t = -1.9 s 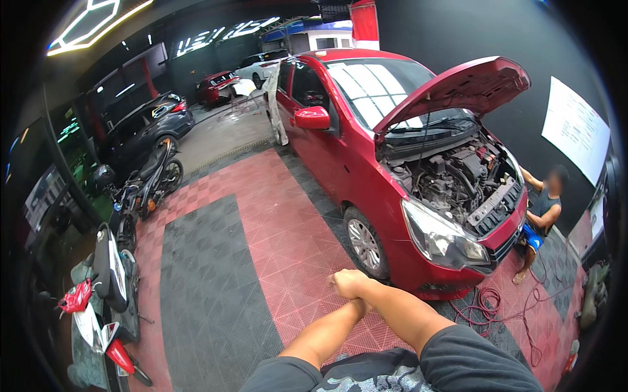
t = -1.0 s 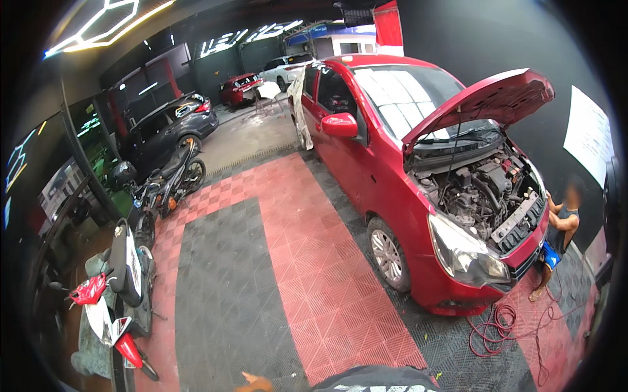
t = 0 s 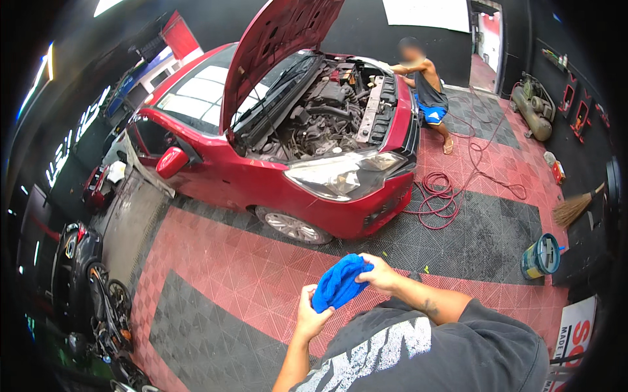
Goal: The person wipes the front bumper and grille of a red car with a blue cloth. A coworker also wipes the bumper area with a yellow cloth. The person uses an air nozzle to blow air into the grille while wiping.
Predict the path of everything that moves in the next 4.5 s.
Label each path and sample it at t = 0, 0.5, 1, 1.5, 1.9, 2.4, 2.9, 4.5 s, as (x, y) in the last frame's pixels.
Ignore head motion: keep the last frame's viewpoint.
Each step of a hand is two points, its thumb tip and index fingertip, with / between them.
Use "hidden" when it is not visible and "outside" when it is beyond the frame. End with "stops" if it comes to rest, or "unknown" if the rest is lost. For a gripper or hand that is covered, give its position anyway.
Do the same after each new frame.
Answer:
blue microfiber cloth: (339, 282) (297, 300) (323, 295) (319, 284) (324, 289) (293, 294) (306, 290) (319, 270)
left hand: (335, 305)/(319, 285) (275, 303)/(266, 292) (322, 309)/(304, 285) (324, 299)/(316, 282) (304, 296)/(303, 293) (225, 300)/(235, 288) (238, 298)/(261, 293) (309, 271)/(317, 263)
right hand: (356, 281)/(348, 264) (349, 295)/(345, 285) (330, 298)/(319, 294) (333, 298)/(320, 280) (339, 287)/(335, 278) (358, 235)/(349, 229) (350, 219)/(338, 237) (331, 284)/(319, 262)

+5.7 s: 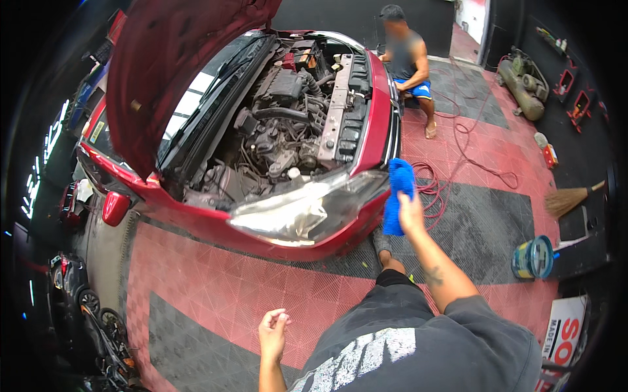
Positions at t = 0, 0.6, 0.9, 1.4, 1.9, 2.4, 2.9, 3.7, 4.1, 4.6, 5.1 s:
blue microfiber cloth: (399, 191) (377, 107) (379, 95) (372, 165) (393, 171) (389, 121) (385, 125) (393, 155) (392, 149) (392, 169) (394, 158)
left hand: (284, 315)/(285, 311) (301, 259)/(298, 258) (310, 268)/(306, 268) (300, 250)/(298, 248) (308, 246)/(306, 243) (325, 236)/(321, 236) (326, 226)/(321, 228) (317, 241)/(315, 242) (322, 261)/(319, 263) (317, 255)/(314, 258) (313, 250)/(309, 252)
right hand: (397, 195)/(402, 183) (368, 109)/(381, 97) (370, 96)/(382, 87) (370, 177)/(379, 155) (387, 171)/(397, 162) (385, 118)/(396, 115) (386, 120)/(395, 120) (394, 147)/(397, 148) (388, 142)/(390, 136) (392, 165)/(389, 161) (389, 151)/(391, 153)

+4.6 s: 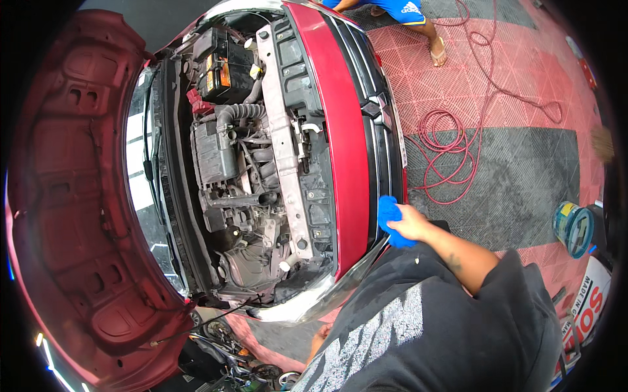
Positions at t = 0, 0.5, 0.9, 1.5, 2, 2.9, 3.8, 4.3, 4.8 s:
blue microfiber cloth: (392, 220) (396, 183) (411, 163) (409, 215) (488, 261) (511, 306) (582, 256) (595, 149) hidden
left hand: (332, 329)/(332, 325) (327, 331)/(326, 326) (331, 338)/(330, 333) (329, 326)/(328, 321) (357, 309)/(357, 303) (411, 336)/(410, 332) (518, 256)/(517, 244) (546, 159)/(544, 158) (552, 109)/(550, 110)
right hand: (392, 216)/(389, 201) (387, 180)/(392, 169) (410, 150)/(404, 152) (409, 219)/(414, 204) (487, 258)/(494, 245) (507, 323)/(508, 312) (575, 273)/(581, 260) (598, 167)/(597, 154) unknown

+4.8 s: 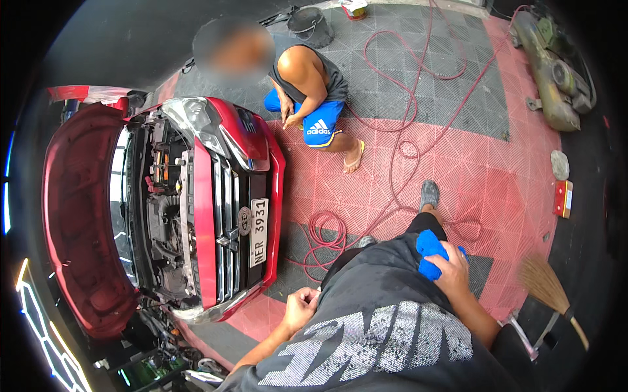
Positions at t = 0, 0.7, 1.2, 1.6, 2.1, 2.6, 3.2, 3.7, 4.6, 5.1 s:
blue microfiber cloth: (432, 253) (450, 197) (443, 190) (473, 179) (536, 221) (516, 180) (520, 135) (513, 132) (500, 126) (505, 126)
left hand: (319, 296)/(319, 295) (375, 294)/(375, 294) (409, 259)/(405, 259) (402, 257)/(409, 261) (377, 284)/(378, 281) (482, 389)/(484, 369) unknown
right hand: (430, 267)/(429, 258) (456, 207)/(455, 203) (450, 207)/(442, 199) (476, 189)/(474, 184) (535, 224)/(536, 220) (511, 187)/(509, 178) (518, 138)/(511, 129) (519, 147)/(514, 142) (506, 137)/(501, 132) (511, 135)/(505, 129)

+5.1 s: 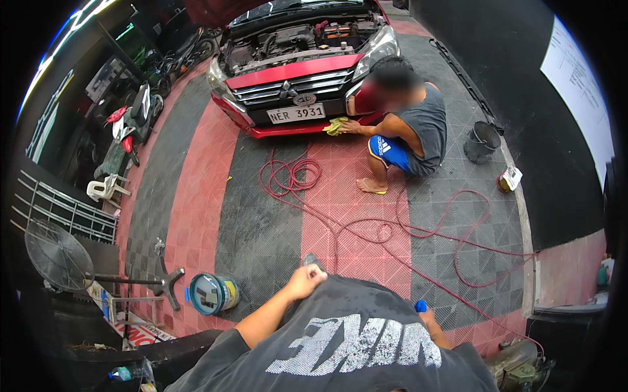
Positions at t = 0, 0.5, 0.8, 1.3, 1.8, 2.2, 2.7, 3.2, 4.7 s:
blue microfiber cloth: (421, 307) (418, 296) (419, 302) (420, 305) (411, 314) (420, 324) (450, 277) (473, 230) (428, 123)
metal air nozzle on a red hose: (395, 100) (395, 100) (395, 100) (395, 100) (395, 100) (395, 100) (395, 100) hidden (263, 120)
left hand: (324, 276)/(320, 279) (300, 277)/(296, 284) (287, 304)/(281, 308) (307, 285)/(301, 288) (297, 286)/(290, 286) (314, 267)/(306, 270) (329, 174)/(319, 170) (272, 100)/(248, 110) (269, 101)/(258, 103)
right hand: (413, 313)/(418, 308) (412, 304)/(417, 299) (412, 310)/(415, 305) (414, 310)/(415, 306) (403, 317)/(411, 316) (412, 328)/(416, 322) (426, 320)/(430, 310) (473, 236)/(473, 226) (430, 124)/(430, 120)

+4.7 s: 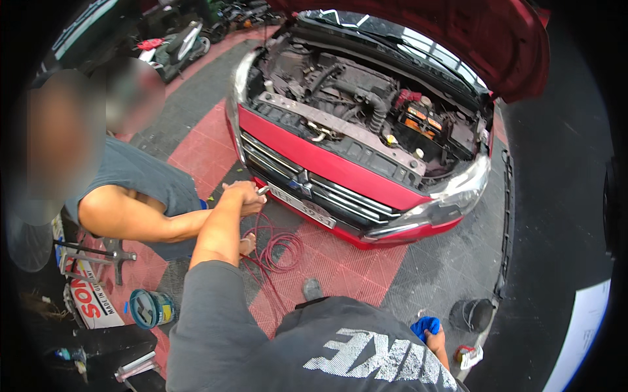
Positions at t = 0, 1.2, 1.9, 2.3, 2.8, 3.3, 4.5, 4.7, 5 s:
blue microfiber cloth: (425, 327) (385, 299) (384, 286) (368, 269) (305, 184) (385, 233) (486, 153) (490, 132) (490, 160)
metal air nozzle on a red hose: (261, 190) (385, 264) (488, 283) (528, 278) (464, 242) (463, 237) (511, 159) (511, 157) (514, 168)
left hand: (266, 199)/(254, 186) (395, 264)/(387, 264) (379, 253)/(382, 262) (363, 270)/(357, 260) (297, 170)/(300, 180) (393, 217)/(388, 216) (490, 153)/(487, 145) (493, 135)/(492, 128) (493, 165)/(492, 160)
right hand: (425, 333)/(431, 325) (404, 291)/(407, 266) (488, 278)/(489, 275) (523, 275)/(529, 273) (463, 238)/(465, 237) (463, 249)/(459, 239) (508, 159)/(507, 162) (509, 157)/(509, 162) (512, 167)/(512, 171)

